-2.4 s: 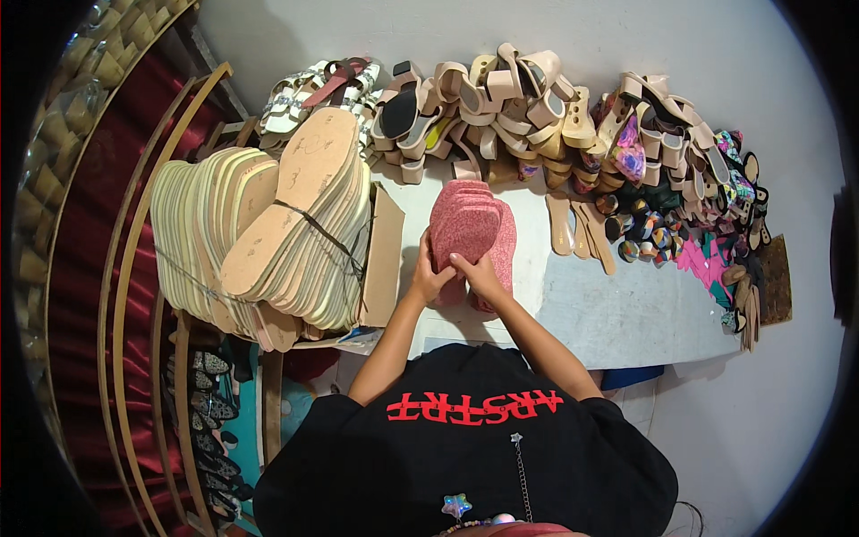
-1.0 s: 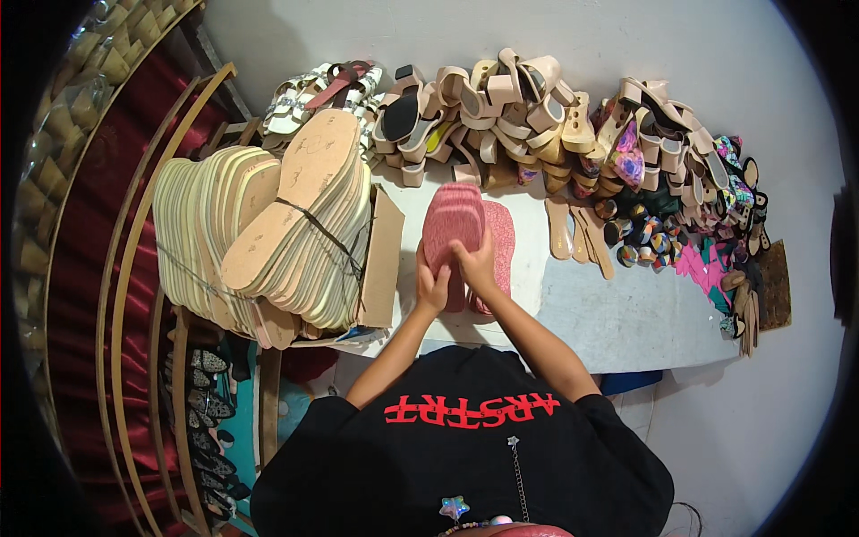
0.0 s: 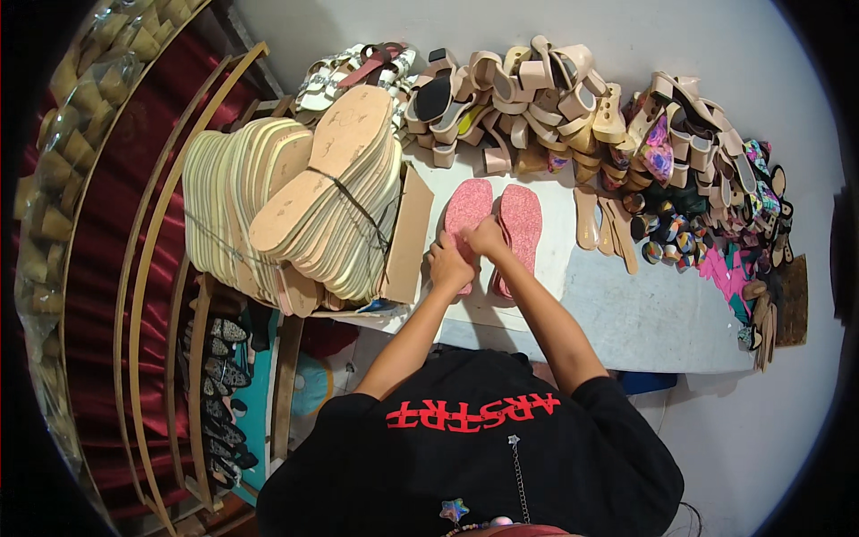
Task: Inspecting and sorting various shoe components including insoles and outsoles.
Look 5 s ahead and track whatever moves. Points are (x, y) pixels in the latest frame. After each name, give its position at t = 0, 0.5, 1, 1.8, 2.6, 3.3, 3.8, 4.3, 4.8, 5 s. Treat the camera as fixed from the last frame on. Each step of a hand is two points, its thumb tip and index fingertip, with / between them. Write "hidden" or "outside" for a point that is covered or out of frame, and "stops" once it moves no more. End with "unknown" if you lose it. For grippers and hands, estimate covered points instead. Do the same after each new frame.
stack of pink speckled soles: (518, 239) (519, 238) (519, 226) (526, 232) (531, 224) (509, 243) stops
left hand: (474, 270)/(438, 233) (511, 256)/(494, 236) (512, 234)/(502, 238) (521, 265)/(506, 231) (522, 246)/(517, 244) (469, 265)/(439, 221) (465, 267)/(440, 217) (465, 268)/(442, 214) (469, 267)/(440, 219) (484, 252)/(454, 222)
right hand: (460, 229)/(482, 227) (512, 250)/(525, 259) (510, 246)/(514, 241) (502, 271)/(527, 225) (522, 250)/(533, 234) (505, 233)/(524, 250) (490, 260)/(539, 251) (489, 276)/(538, 241) (487, 271)/(538, 245) (509, 258)/(537, 252)

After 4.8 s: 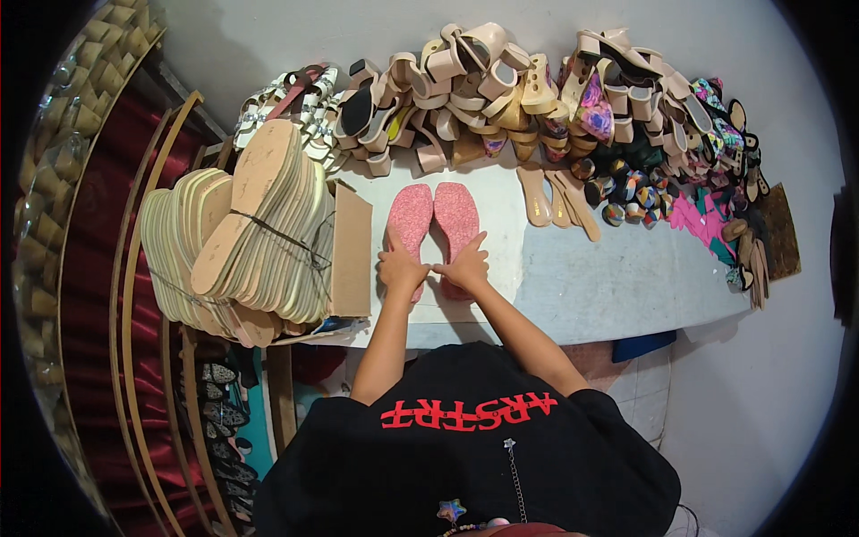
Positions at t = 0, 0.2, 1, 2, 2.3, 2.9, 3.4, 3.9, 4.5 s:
bunch of tan insoles: (570, 203) (570, 203) (564, 200) (561, 200) (561, 204) (558, 213) (559, 219) (562, 223) (560, 228)
left hand: (423, 269)/(385, 228) (434, 251)/(397, 227) (544, 209)/(541, 194) (558, 207)/(544, 199) (560, 208)/(549, 200) (558, 219)/(550, 207) (559, 223)/(552, 208) (556, 216)/(566, 218) (553, 217)/(564, 222)
right hand: (442, 269)/(489, 232) (461, 252)/(492, 239) (574, 232)/(589, 223) (569, 216)/(572, 206) (585, 192)/(591, 173) (603, 198)/(624, 187) (629, 216)/(641, 217) (606, 222)/(620, 213) (571, 252)/(579, 240)

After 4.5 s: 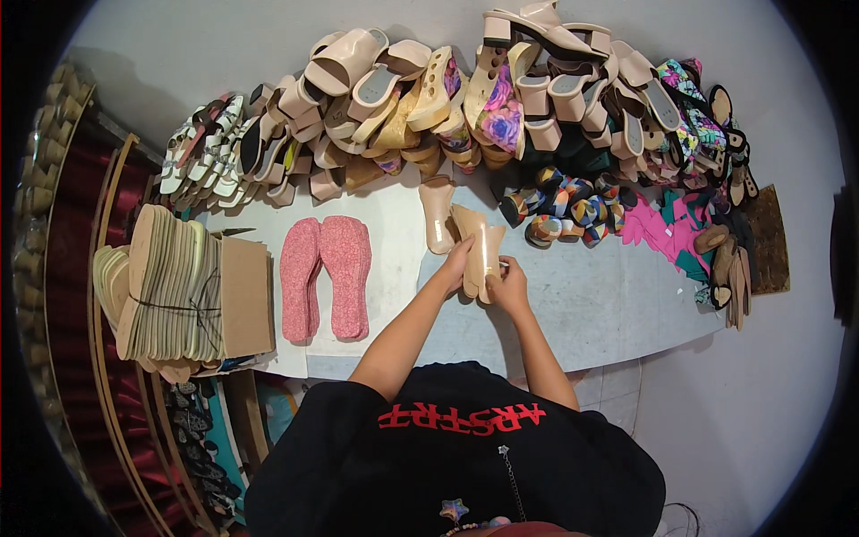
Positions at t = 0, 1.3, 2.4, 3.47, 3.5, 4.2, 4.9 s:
bunch of tan insoles: (472, 252) (449, 252) (454, 270) (434, 271) (434, 271) (457, 286) (448, 295)
glossy tan insole: (487, 258) (517, 269) stops
glossy tan insole: hidden hidden (465, 268) (492, 294) (491, 294) (495, 312) (495, 312)
left hand: (470, 237)/(486, 240) (451, 237)/(471, 218) (447, 242)/(478, 247) (417, 242)/(452, 243) (415, 241)/(451, 243) (448, 272)/(462, 268) (433, 286)/(445, 281)
right hand: (489, 277)/(501, 261) (502, 270)/(471, 271) (457, 287)/(474, 271) (491, 287)/(514, 276) (487, 288)/(509, 274) (464, 290)/(474, 280) (460, 293)/(453, 290)

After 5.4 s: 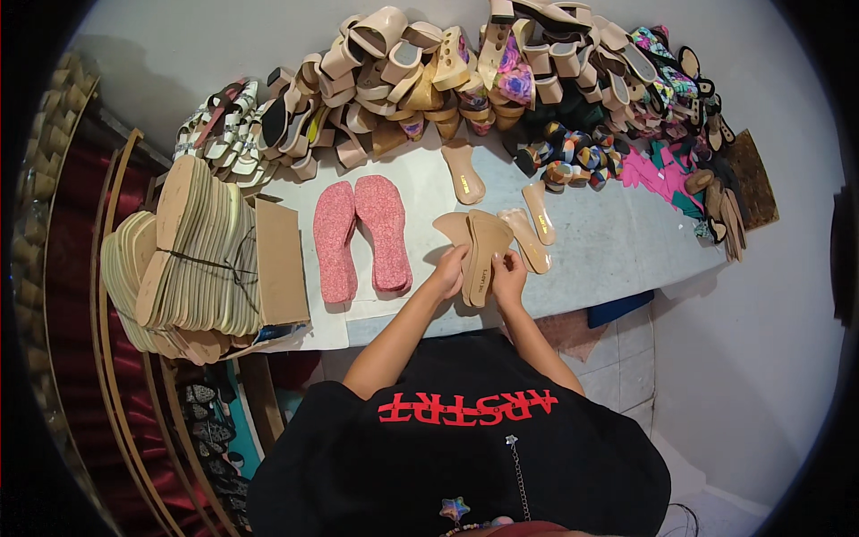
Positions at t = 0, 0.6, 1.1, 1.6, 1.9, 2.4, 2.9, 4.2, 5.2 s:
bunch of tan insoles: (478, 255) (497, 248) (505, 233) (488, 233) (453, 230) (465, 224) (469, 225) (489, 243) (490, 242)
small batch of tan insoles: hidden hidden (539, 223) (539, 222) (515, 255) (530, 271) stops
left hand: (468, 246)/(482, 245) (493, 238)/(498, 234) (500, 220)/(507, 215) (487, 217)/(505, 216) (445, 207)/(459, 202) (449, 199)/(464, 196) (461, 206)/(477, 207) (478, 200)/(511, 235) (471, 207)/(495, 214)
right hand: (495, 255)/(496, 251) (515, 245)/(512, 241) (527, 228)/(522, 223) (538, 214)/(536, 210) (515, 238)/(517, 227) (488, 269)/(496, 251) (488, 259)/(494, 226) (496, 222)/(504, 200) (512, 221)/(513, 213)

